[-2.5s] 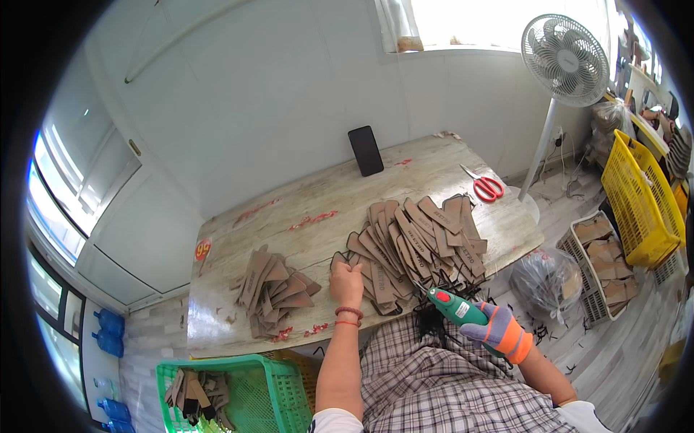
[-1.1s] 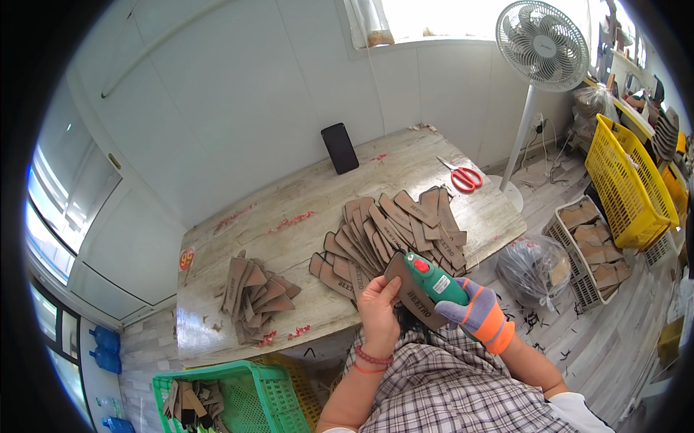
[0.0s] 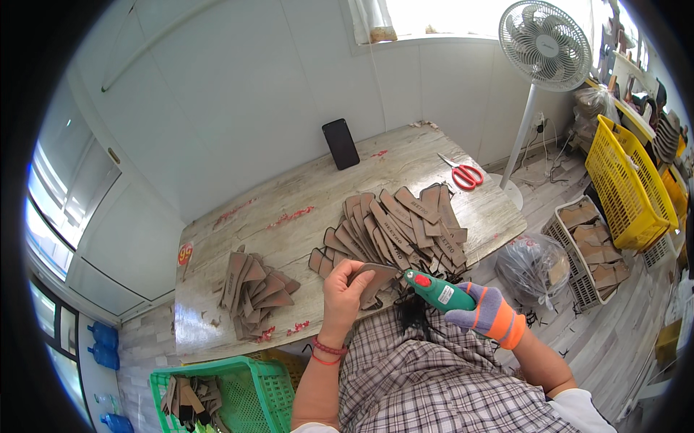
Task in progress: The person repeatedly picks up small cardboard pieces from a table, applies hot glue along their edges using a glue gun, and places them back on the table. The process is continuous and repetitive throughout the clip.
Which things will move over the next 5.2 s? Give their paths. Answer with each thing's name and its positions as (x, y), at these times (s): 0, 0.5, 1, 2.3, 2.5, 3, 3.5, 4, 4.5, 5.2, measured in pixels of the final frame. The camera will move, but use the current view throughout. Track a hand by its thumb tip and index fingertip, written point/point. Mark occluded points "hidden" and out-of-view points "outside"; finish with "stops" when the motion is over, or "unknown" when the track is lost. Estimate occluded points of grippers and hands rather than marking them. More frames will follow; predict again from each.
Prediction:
green electric cutting tool: (440, 293) (437, 300) (426, 298) (423, 289) (430, 285) (438, 281) (439, 284) (439, 288) (439, 295) (419, 301)
brown BEETRO strip: (374, 279) (376, 285) (358, 290) hidden hidden hidden hidden hidden hidden hidden
brown BEETRO strip: hidden hidden hidden (370, 271) (388, 265) (412, 285) (388, 294) (377, 285) (370, 281) (373, 299)
left hand: (369, 272)/(369, 273) (373, 280)/(369, 280) (349, 285)/(346, 286) (349, 261)/(349, 264) (371, 257)/(371, 260) (397, 273)/(396, 276) (379, 274)/(384, 271) (372, 275)/(373, 275) (364, 278)/(361, 276) (369, 298)/(364, 296)
right hand: (446, 318)/(449, 296) (445, 325)/(446, 297) (434, 323)/(437, 299) (423, 315)/(431, 294) (430, 312)/(437, 291) (438, 307)/(444, 286) (439, 310)/(444, 287) (440, 315)/(443, 291) (445, 322)/(448, 296) (430, 327)/(432, 299)

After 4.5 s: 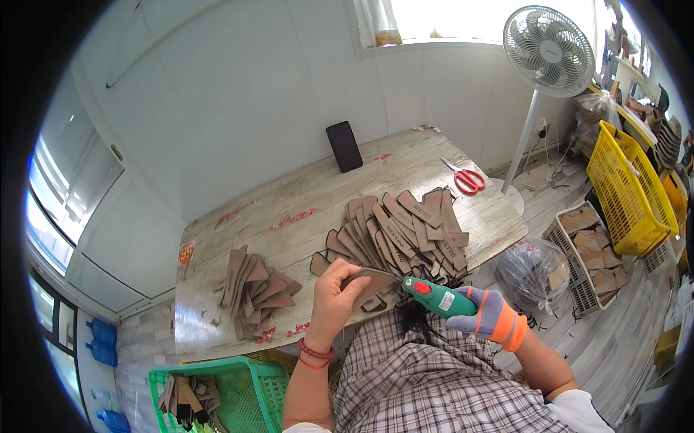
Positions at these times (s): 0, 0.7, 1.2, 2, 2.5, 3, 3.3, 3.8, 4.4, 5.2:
green electric cutting tool: (440, 299) (420, 304) (446, 302) (416, 294) (434, 284) (438, 286) (437, 291) (434, 299) (433, 304) (439, 297)
brown BEETRO strip: (372, 284) (375, 302) (235, 268) hidden hidden hidden hidden hidden hidden hidden
brown BEETRO strip: (320, 265) (320, 265) (320, 265) (365, 281) (401, 275) (390, 299) (375, 296) (367, 289) (370, 290) (238, 273)
left hand: (367, 281)/(364, 279) (371, 301)/(366, 298) (243, 250)/(238, 248) (334, 268)/(331, 266) (384, 271)/(381, 268) (379, 276)/(380, 270) (372, 277)/(376, 275) (362, 281)/(360, 278) (366, 288)/(363, 284) (237, 252)/(233, 256)
right hand: (447, 325)/(449, 300) (431, 330)/(433, 303) (447, 323)/(450, 307) (418, 320)/(427, 300) (433, 311)/(441, 288) (439, 312)/(444, 293) (439, 318)/(443, 294) (440, 325)/(441, 300) (444, 330)/(445, 301) (444, 320)/(447, 300)

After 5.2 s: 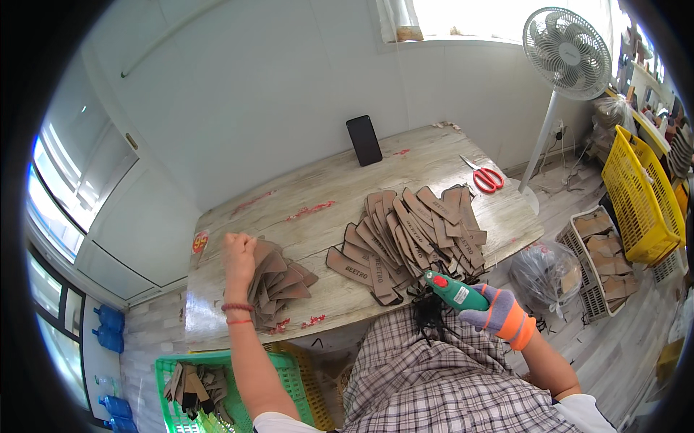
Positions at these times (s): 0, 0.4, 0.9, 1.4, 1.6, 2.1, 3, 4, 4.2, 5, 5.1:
green electric cutting tool: (457, 293) (453, 298) (437, 291) (448, 280) (452, 278) (455, 280) (452, 296) (451, 288) (454, 292) (445, 301) (445, 301)
brown BEETRO strip: (350, 268) (352, 271) (361, 257) (417, 256) (427, 267) (416, 283) (391, 277) (390, 264) (360, 257) (373, 269) (373, 268)
left hand: (254, 243)/(250, 246) (335, 260)/(325, 253) (334, 252)/(338, 261) (396, 253)/(392, 257) (408, 262)/(406, 262) (401, 266)/(403, 262) (381, 275)/(378, 273) (380, 265)/(372, 263) (319, 263)/(318, 262) (401, 281)/(392, 270) (402, 282)/(393, 271)
right hand: (461, 317)/(464, 298) (455, 323)/(461, 303) (439, 317)/(446, 295) (448, 307)/(456, 284) (451, 305)/(458, 283) (455, 307)/(461, 284) (458, 323)/(459, 295) (455, 313)/(458, 294) (458, 318)/(461, 299) (445, 326)/(454, 305) (445, 327)/(454, 303)

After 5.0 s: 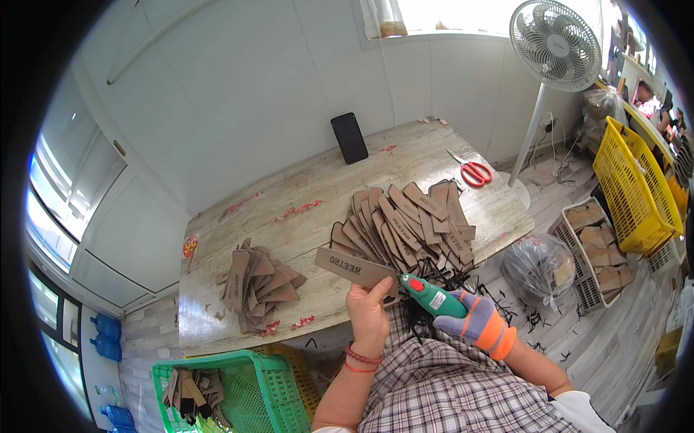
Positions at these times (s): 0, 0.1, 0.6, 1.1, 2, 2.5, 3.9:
green electric cutting tool: (434, 299) (434, 299) (441, 292) (437, 293) (430, 282) (444, 272) (443, 293)
brown BEETRO strip: (356, 270) (356, 269) (238, 261) hidden hidden hidden hidden
brown BEETRO strip: hidden hidden (344, 253) (338, 256) (389, 262) (418, 274) (377, 276)
left hand: (388, 280)/(379, 269) (389, 280)/(380, 270) (260, 251)/(259, 249) (334, 252)/(326, 256) (366, 251)/(360, 252) (400, 266)/(396, 265) (370, 267)/(367, 267)
right hand: (435, 324)/(444, 303) (435, 325)/(443, 301) (442, 317)/(450, 299) (438, 318)/(445, 300) (430, 310)/(439, 290) (444, 299)/(450, 280) (450, 318)/(452, 292)

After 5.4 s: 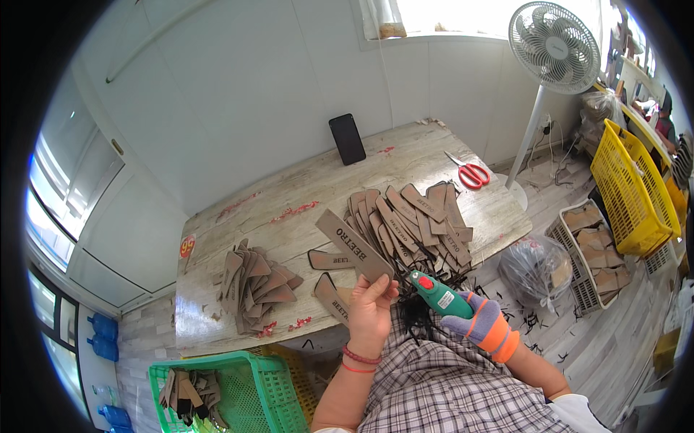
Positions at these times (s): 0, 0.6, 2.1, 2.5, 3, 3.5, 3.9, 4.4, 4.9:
green electric cutting tool: (441, 297) (432, 291) (430, 290) (438, 286) (429, 295) (423, 295) (435, 286) (441, 282) (442, 285)
brown BEETRO strip: (355, 247) (365, 261) (356, 277) (245, 261) hidden hidden hidden hidden hidden
brown BEETRO strip: (333, 300) (333, 300) (333, 300) (333, 300) (341, 303) (372, 276) (397, 272) (407, 297) (390, 293)
left hand: (382, 278)/(382, 272) (394, 279)/(391, 273) (392, 274)/(388, 270) (263, 245)/(266, 244) (330, 294)/(316, 291) (352, 266)/(354, 267) (386, 263)/(387, 264) (395, 278)/(397, 275) (385, 273)/(388, 270)
right hand: (441, 323)/(448, 303) (433, 319)/(442, 297) (430, 316)/(439, 297) (438, 311)/(447, 293) (429, 319)/(439, 302) (424, 322)/(433, 303) (433, 313)/(443, 292) (440, 308)/(447, 289) (442, 311)/(450, 293)

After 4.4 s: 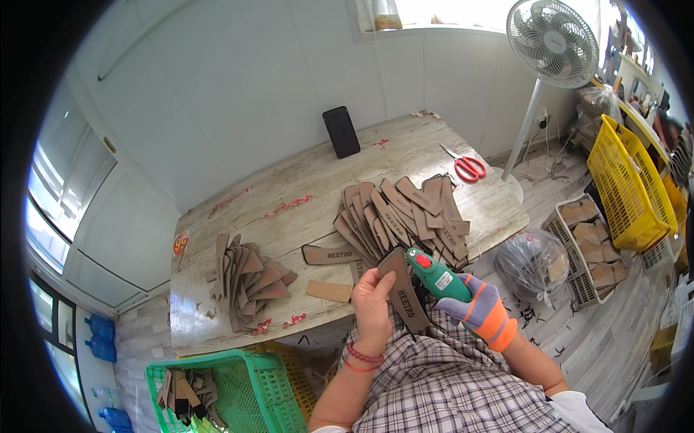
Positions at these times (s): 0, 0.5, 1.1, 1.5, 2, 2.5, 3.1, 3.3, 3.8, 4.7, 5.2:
green electric cutting tool: (438, 277) (439, 280) (439, 292) (436, 298) (432, 300) (440, 292) (436, 295) (428, 297) (434, 290) (439, 285) (438, 296)
brown BEETRO strip: (403, 292) (386, 288) (371, 276) (367, 282) (378, 293) hidden hidden hidden hidden hidden hidden
brown BEETRO strip: (331, 291) (331, 291) (331, 291) (331, 291) (331, 291) (331, 291) (352, 311) (367, 292) (393, 269) (392, 291) (375, 284)
left hand: (391, 273)/(393, 270) (380, 268)/(383, 265) (369, 272)/(369, 272) (366, 279)/(363, 277) (383, 293)/(383, 288) (238, 228)/(229, 220) (358, 299)/(355, 284) (356, 276)/(358, 267) (376, 263)/(377, 262) (382, 273)/(386, 272) (373, 277)/(376, 277)
right hand: (438, 304)/(444, 284) (440, 306)/(447, 288) (445, 320)/(447, 296) (444, 326)/(444, 298) (439, 325)/(439, 297) (444, 317)/(448, 296) (439, 320)/(444, 304) (429, 322)/(436, 302) (432, 315)/(440, 295) (439, 312)/(448, 292) (444, 322)/(447, 296)

